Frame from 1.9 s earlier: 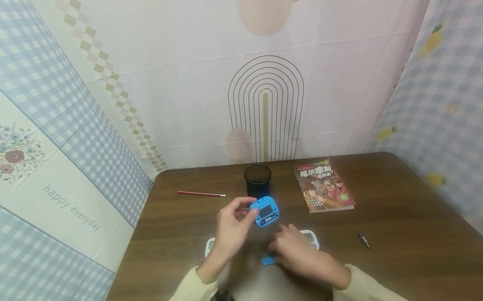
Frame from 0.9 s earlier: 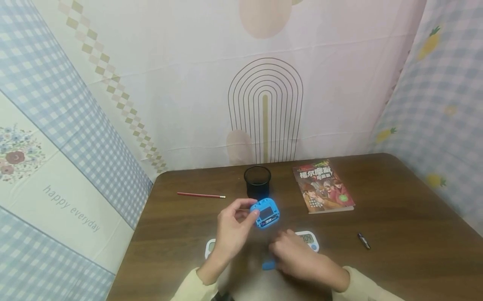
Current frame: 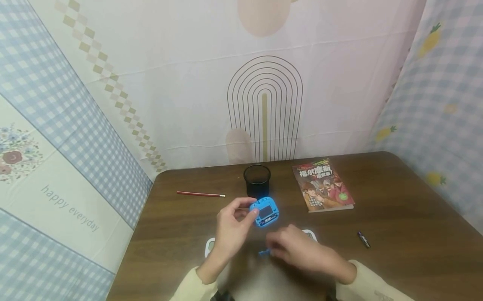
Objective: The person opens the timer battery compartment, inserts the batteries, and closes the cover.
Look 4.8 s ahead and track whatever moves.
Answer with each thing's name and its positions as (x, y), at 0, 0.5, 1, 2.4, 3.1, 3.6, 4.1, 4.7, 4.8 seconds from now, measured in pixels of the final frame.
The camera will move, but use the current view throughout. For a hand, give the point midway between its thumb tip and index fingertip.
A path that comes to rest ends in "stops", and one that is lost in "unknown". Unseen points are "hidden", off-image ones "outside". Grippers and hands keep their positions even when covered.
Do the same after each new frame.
blue battery cover: (266, 252) (266, 241) (266, 232) (270, 224) stops
right hand: (271, 252) (269, 240) (271, 231) (277, 219) (274, 214) stops

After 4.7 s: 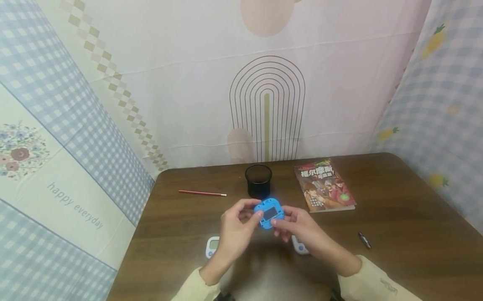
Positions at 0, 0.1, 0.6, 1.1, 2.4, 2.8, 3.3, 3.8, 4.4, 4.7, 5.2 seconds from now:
left hand: (264, 207) (264, 207) (264, 207) (264, 207) (264, 207) (264, 208) (264, 208) (264, 208) (265, 208) (263, 209) (272, 217)

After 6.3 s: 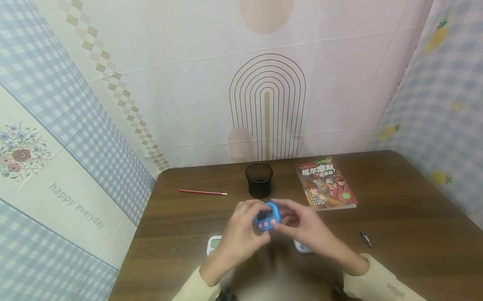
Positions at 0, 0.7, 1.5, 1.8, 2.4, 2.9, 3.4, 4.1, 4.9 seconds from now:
blue digital timer: (268, 217) (266, 229) (268, 242) stops
white digital timer: (214, 244) (214, 244) (214, 244) (214, 244) (214, 244) (214, 244) (214, 244) (226, 246) (228, 244)
left hand: (270, 221) (266, 235) (263, 249) (264, 249) (265, 250) (265, 249) (262, 243) (237, 248) (237, 245)
right hand: (273, 214) (274, 228) (277, 243) (278, 245) (279, 246) (279, 247) (276, 245) stops

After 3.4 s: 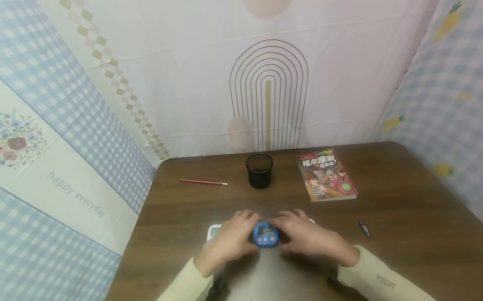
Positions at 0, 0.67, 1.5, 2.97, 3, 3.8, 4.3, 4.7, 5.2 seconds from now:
white digital timer: (214, 232) (226, 237) (227, 235) (263, 219) (263, 219) (267, 213) (270, 210) (274, 210) (275, 210)
left hand: (261, 233) (236, 238) (236, 235) (270, 221) (270, 221) (274, 219) (273, 219) (274, 219) (274, 213)
right hand: (275, 235) (270, 234) (272, 234) (270, 217) (270, 216) (273, 211) (275, 210) stops

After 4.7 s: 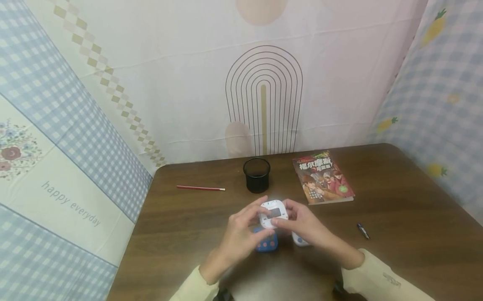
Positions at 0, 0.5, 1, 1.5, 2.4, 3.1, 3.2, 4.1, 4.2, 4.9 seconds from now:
white digital timer: (273, 214) (274, 214) (273, 216) (271, 215) (270, 216) (266, 212) (264, 211) (259, 205) stops
white battery cover: hidden hidden hidden hidden (272, 226) (275, 224) (276, 223) (277, 228) (275, 233) (277, 256)
left hand: (273, 223) (272, 217) (269, 216) (267, 211) (266, 211) (262, 208) (261, 207) (254, 202) stops
right hand: (275, 216) (275, 216) (274, 219) (273, 218) (272, 221) (277, 214) (277, 213) (276, 228) (276, 234) (281, 256)

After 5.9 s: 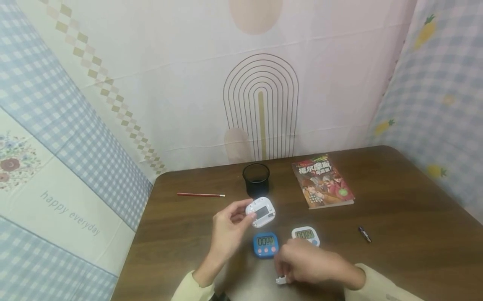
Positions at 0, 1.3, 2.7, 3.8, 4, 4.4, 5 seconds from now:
right hand: (287, 277) (291, 282) (290, 272) (327, 239) (336, 236) (350, 232) (358, 231)

